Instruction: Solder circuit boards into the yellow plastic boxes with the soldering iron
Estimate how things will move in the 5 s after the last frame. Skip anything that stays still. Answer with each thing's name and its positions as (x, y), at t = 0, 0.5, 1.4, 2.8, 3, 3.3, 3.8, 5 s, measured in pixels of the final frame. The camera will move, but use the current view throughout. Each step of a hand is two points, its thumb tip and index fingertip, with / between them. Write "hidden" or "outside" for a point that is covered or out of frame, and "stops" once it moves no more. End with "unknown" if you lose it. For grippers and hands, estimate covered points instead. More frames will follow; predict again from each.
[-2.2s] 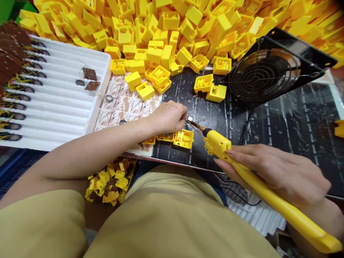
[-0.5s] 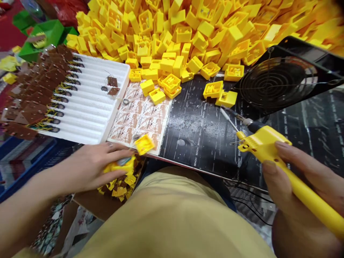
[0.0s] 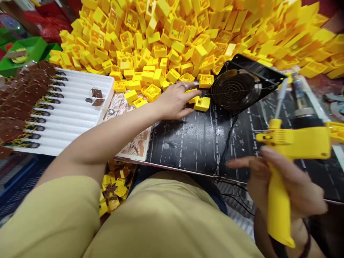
yellow soldering iron: (288, 154) (223, 144) (208, 138) (191, 140) (199, 140) (208, 139) (193, 131) (199, 147)
yellow plastic box: (192, 97) (172, 140) (171, 143) (169, 145) (174, 146) stops
yellow plastic box: (202, 104) (192, 140) (193, 141) (184, 149) (191, 149) (195, 147) (182, 144) (182, 148)
yellow plastic box: (140, 103) (140, 103) (151, 138) (157, 143) stops
yellow plastic box: (131, 97) (131, 97) (131, 97) (135, 140) (144, 140) stops
small brown circuit board: (97, 93) (97, 93) (97, 93) (97, 93) (97, 93) (97, 93) (125, 103) hidden
left hand: (191, 110)/(200, 93) (179, 157)/(181, 126) (151, 125)/(155, 132) (132, 147)/(141, 127) (145, 149)/(150, 129) (102, 88)/(91, 90) (118, 101)/(117, 106) (149, 139)/(147, 138)
right hand: (243, 158)/(258, 143) (199, 158)/(203, 150) (190, 153)/(191, 139) (178, 153)/(177, 142) (183, 151)/(182, 142) (189, 150)/(188, 139) (170, 149)/(176, 134) (171, 156)/(175, 150)

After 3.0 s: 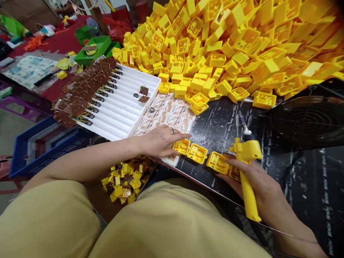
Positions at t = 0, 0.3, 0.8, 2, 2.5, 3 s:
yellow soldering iron: (247, 165) (264, 169) (257, 157) (262, 177) (202, 142) (222, 153)
yellow plastic box: (235, 172) (241, 172) (238, 167) (245, 173) stops
yellow plastic box: (197, 153) (197, 153) (197, 153) (197, 153) (197, 153) (210, 160)
yellow plastic box: (182, 146) (182, 146) (182, 146) (182, 147) (182, 144) (198, 154)
small brown circuit board: (144, 90) (144, 90) (180, 107) hidden hidden hidden
left hand: (180, 155)/(187, 136) (151, 86)/(140, 86) (174, 104)/(170, 107) (192, 148)/(189, 145) (174, 139)/(177, 140) (177, 151)/(179, 144)
right hand: (220, 171)/(224, 160) (229, 172)/(235, 160) (216, 165)/(231, 153) (215, 173)/(228, 170) (184, 154)/(187, 142) (199, 164)/(204, 151)

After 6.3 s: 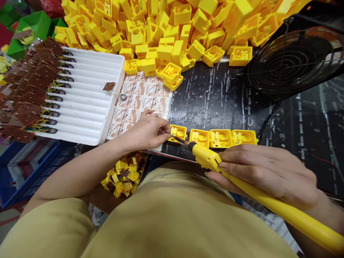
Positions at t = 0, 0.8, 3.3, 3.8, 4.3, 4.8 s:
yellow soldering iron: (247, 183) hidden hidden (267, 188) (261, 187) (270, 172)
yellow plastic box: (199, 138) (199, 138) (183, 133) (188, 132) stops
yellow plastic box: (177, 133) (176, 134) (170, 135) (171, 133) (172, 132) (173, 131)
left hand: (166, 135)/(166, 138) (167, 131)/(166, 134) (169, 127)/(171, 130) (173, 132)/(173, 134) (174, 131)/(173, 134) (176, 137)/(174, 130)

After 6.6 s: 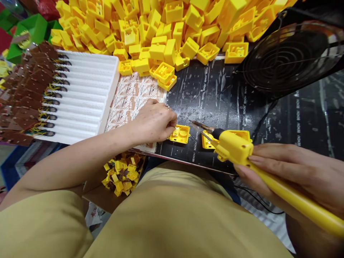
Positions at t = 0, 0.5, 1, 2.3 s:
yellow soldering iron: hidden (272, 136) (230, 130) (229, 125)
yellow plastic box: (210, 140) (210, 140) (206, 136) (184, 130)
yellow plastic box: (241, 137) (239, 140) (223, 140) (203, 135)
left hand: (171, 125)/(169, 128) (174, 139)/(181, 123) (127, 150)/(135, 141) (183, 140)/(184, 117)

